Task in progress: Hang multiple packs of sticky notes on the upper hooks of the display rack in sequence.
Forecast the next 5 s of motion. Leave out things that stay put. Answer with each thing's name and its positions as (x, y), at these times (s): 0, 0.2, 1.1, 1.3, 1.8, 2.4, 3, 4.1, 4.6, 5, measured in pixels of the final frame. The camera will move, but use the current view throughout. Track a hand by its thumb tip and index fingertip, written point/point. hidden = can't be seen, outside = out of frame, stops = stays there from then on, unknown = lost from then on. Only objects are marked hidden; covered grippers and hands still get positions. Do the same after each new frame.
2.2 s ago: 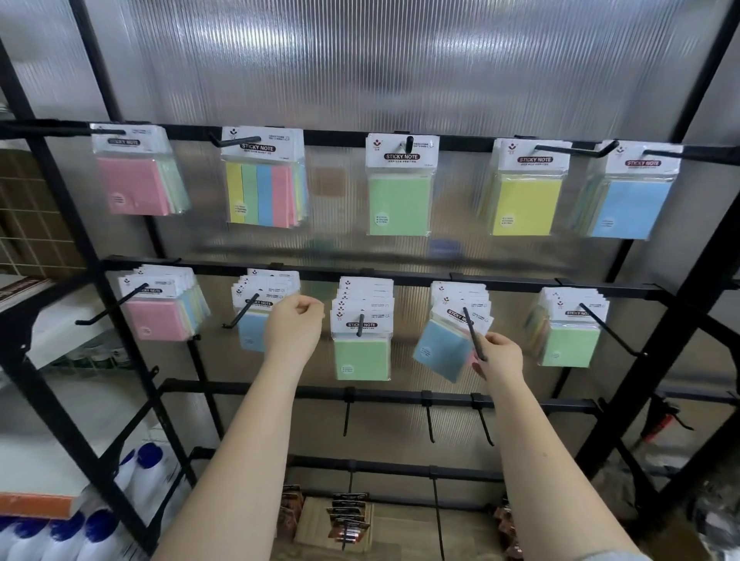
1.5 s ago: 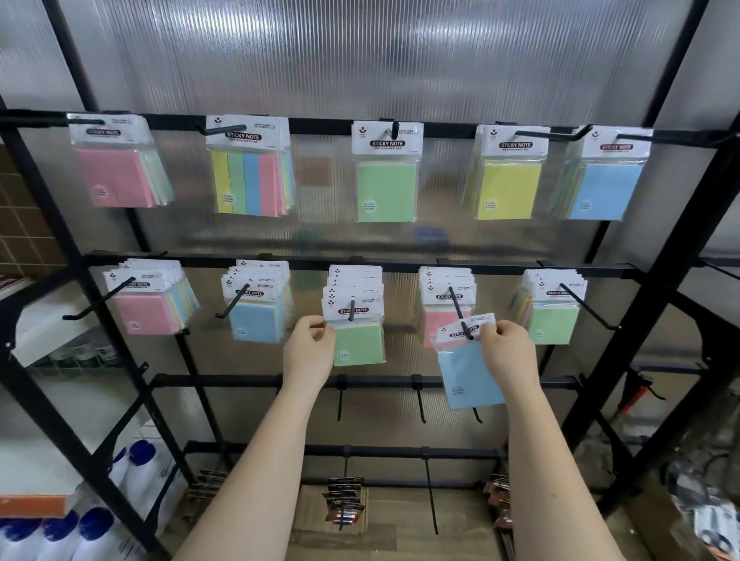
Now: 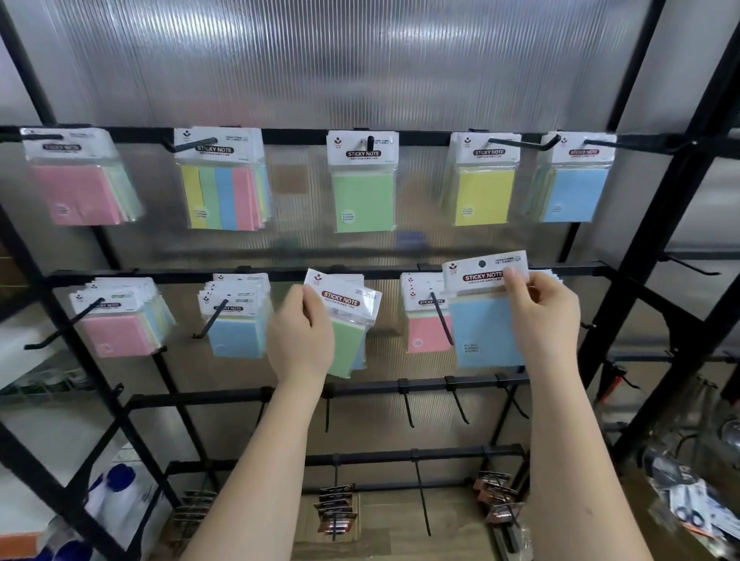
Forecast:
blue sticky note pack: (487, 310) (510, 296) (688, 251) (706, 226) (677, 192) (587, 186) (577, 182) stops
green sticky note pack: (340, 324) (355, 304) (485, 288) (517, 292) (525, 272) (514, 258) (508, 259) (376, 231) (354, 193) (360, 197)
left hand: (306, 287)/(314, 321) (335, 261)/(332, 294) (457, 245)/(457, 276) (482, 251)/(485, 284) (486, 229)/(493, 264) (478, 216)/(485, 247) (473, 218)/(476, 253) (351, 177)/(338, 217) (326, 142)/(320, 184) (328, 142)/(331, 182)
right hand: (511, 265)/(509, 299) (538, 260)/(525, 283) (716, 217)/(713, 231) (729, 187)/(733, 202) (703, 145)/(708, 170) (612, 149)/(621, 167) (603, 180)/(607, 177) (430, 289)/(422, 305) (429, 301)/(424, 309) (427, 304)/(420, 311)

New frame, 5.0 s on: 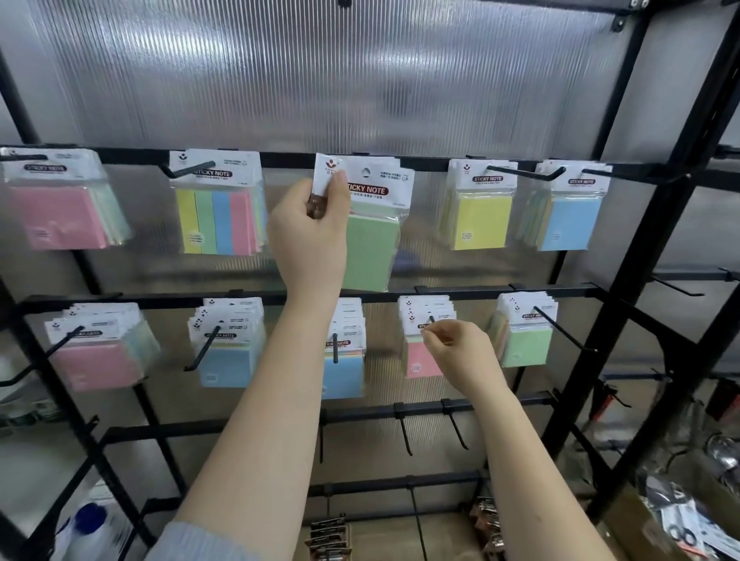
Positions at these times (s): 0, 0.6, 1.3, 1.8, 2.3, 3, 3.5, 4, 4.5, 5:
green sticky note pack: (368, 224) (374, 223) (374, 222) (369, 209) stops
blue sticky note pack: (342, 363) (342, 363) (342, 363) (342, 363) (342, 363) (322, 367) (337, 393) (353, 369) (352, 356) (344, 360)
blue sticky note pack: (223, 355) (223, 355) (223, 355) (223, 355) (223, 355) (223, 355) (223, 355) (224, 359) (231, 362) (201, 401)
left hand: (337, 170)/(338, 209) (350, 168)/(345, 207) (351, 176)/(344, 213) (352, 172)/(341, 194) (302, 214)/(306, 225) (206, 291)/(215, 302) (189, 319)/(197, 329) (197, 335)/(212, 335) (210, 352)/(208, 355) (156, 369)/(179, 383)
right hand: (430, 330)/(422, 337) (421, 323)/(413, 328) (426, 319)/(419, 324) (428, 306)/(424, 308) (394, 321)/(387, 320) (348, 351)/(352, 362) (361, 349)/(355, 382) (390, 325)/(382, 359) (390, 314)/(380, 345) (380, 314)/(369, 345)

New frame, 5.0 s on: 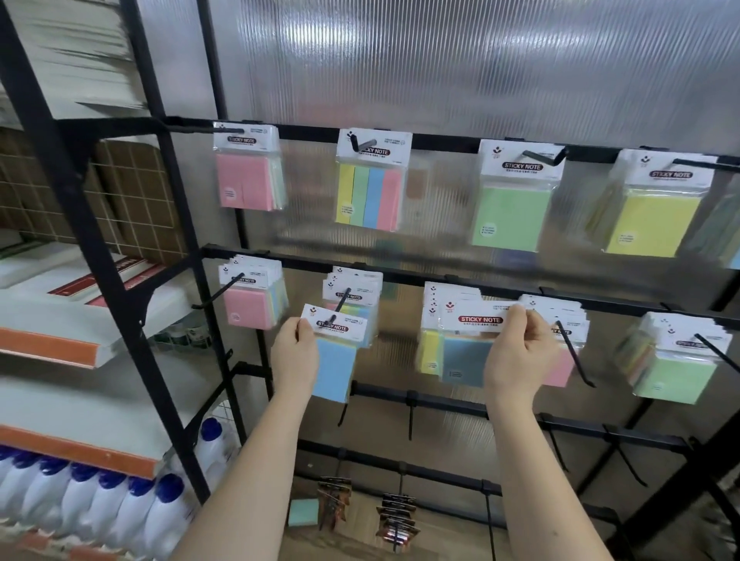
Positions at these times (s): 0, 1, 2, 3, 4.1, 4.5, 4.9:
blue sticky note pack: (474, 345) (610, 321) outside outside outside outside outside
blue sticky note pack: (331, 354) (387, 301) (587, 315) (683, 345) (689, 315) (685, 308) (738, 312)
left hand: (301, 319)/(316, 334) (350, 251)/(356, 277) (590, 259)/(562, 290) (670, 282)/(657, 317) (684, 256)/(675, 288) (692, 249)/(656, 280) outside/(725, 277)
right hand: (518, 306)/(505, 336) (644, 274)/(626, 296) outside outside outside outside outside

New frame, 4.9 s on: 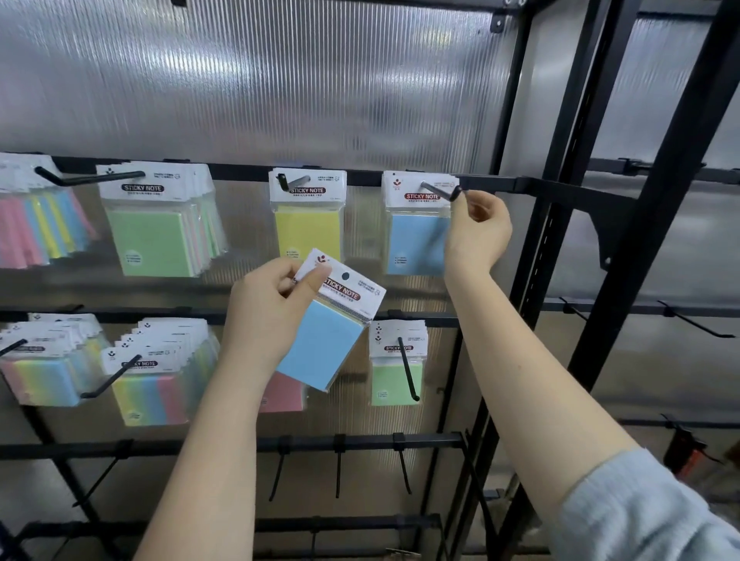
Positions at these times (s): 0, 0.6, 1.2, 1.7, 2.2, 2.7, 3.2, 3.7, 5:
blue sticky note pack: (331, 320) (411, 273) (443, 242) (435, 244) (426, 231) stops
green sticky note pack: (398, 369) (398, 369) (398, 369) (398, 369) (398, 369) (395, 373) (411, 423) (397, 426) (359, 400)
pink sticky note pack: (282, 392) (282, 392) (282, 392) (282, 392) (282, 392) (282, 392) (282, 392) (282, 392) (272, 404)
left hand: (322, 260)/(315, 287) (394, 206)/(383, 238) (425, 179)/(413, 219) (416, 185)/(408, 217) (404, 202)/(388, 208) (344, 254)/(343, 268) (285, 342)/(290, 352) (231, 369)/(244, 369) (237, 365)/(242, 391)
right hand: (460, 191)/(464, 192) (440, 361)/(438, 353) (432, 375)/(429, 366) (433, 366)/(428, 360) (429, 362)/(421, 367) (423, 357)/(426, 351) (430, 384)/(433, 412) (428, 372)/(410, 398) (385, 349)/(383, 378)

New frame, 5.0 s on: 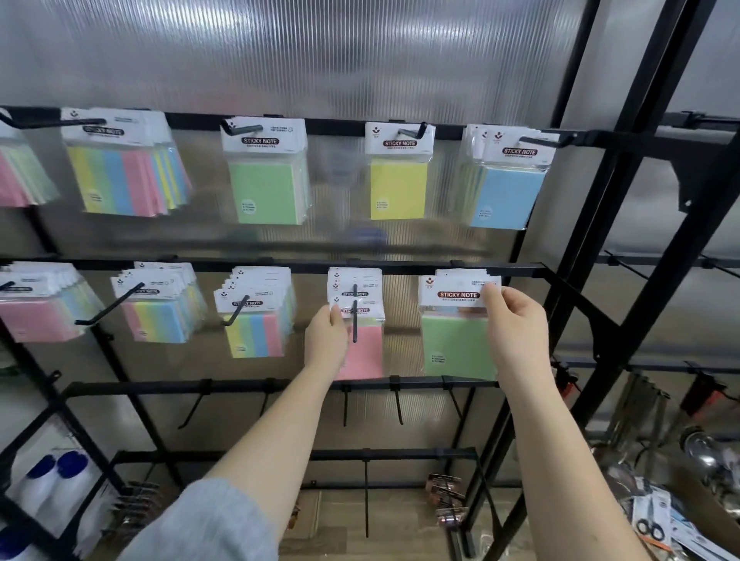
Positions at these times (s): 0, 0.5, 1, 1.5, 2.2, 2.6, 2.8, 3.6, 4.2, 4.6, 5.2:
green sticky note pack: (459, 327) (442, 327) (427, 304) (339, 265) (216, 170) (227, 173) (229, 178) (256, 174) (264, 174) stops
pink sticky note pack: (358, 340) (289, 373) (204, 351) (85, 317) outside outside outside outside outside outside outside
left hand: (333, 305)/(342, 326) (331, 321)/(323, 350) (244, 284)/(245, 320) (138, 262)/(138, 303) (74, 201)/(56, 240) (95, 195)/(77, 233) (96, 199)/(80, 236) (69, 204)/(57, 246) outside/(17, 270) outside outside
right hand: (487, 282)/(478, 310) (492, 287)/(466, 299) (468, 264)/(446, 283) (368, 220)/(356, 243) (230, 101)/(225, 143) (234, 109)/(247, 155) (239, 118)/(247, 161) (271, 115)/(268, 138) (236, 212)/(242, 208) (101, 241)/(114, 255) (81, 273)/(105, 263)

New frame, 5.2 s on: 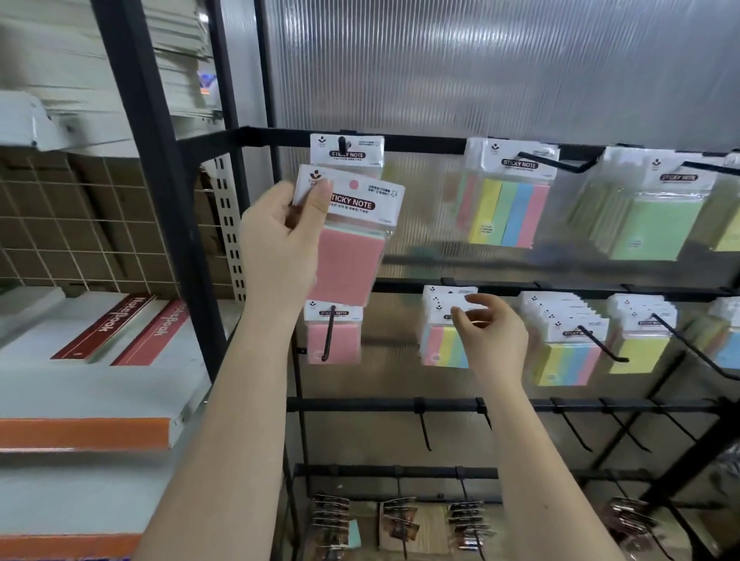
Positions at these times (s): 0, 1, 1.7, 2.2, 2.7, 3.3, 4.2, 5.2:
pink sticky note pack: (347, 236) (340, 198) (344, 191) stops
multicolor striped sticky note pack: (446, 335) (446, 335) (446, 335) (446, 335) (448, 336) (451, 338) (469, 371) (507, 387)
pink sticky note pack: (333, 333) (333, 333) (333, 333) (333, 333) (333, 333) (333, 333) (335, 332) (324, 389)
left hand: (326, 170)/(319, 209) (313, 128)/(320, 155) (331, 146)/(321, 162) (337, 148)/(326, 154) (334, 200)/(314, 202) (301, 294)/(297, 297) (308, 319)/(307, 317) (293, 343)/(304, 361)
right hand: (459, 304)/(468, 292) (457, 303)/(450, 303) (484, 304)/(476, 306) (481, 310)/(490, 305) (470, 327)/(478, 332) (471, 336)/(481, 334) (488, 344)/(492, 352) (532, 345)/(539, 371)

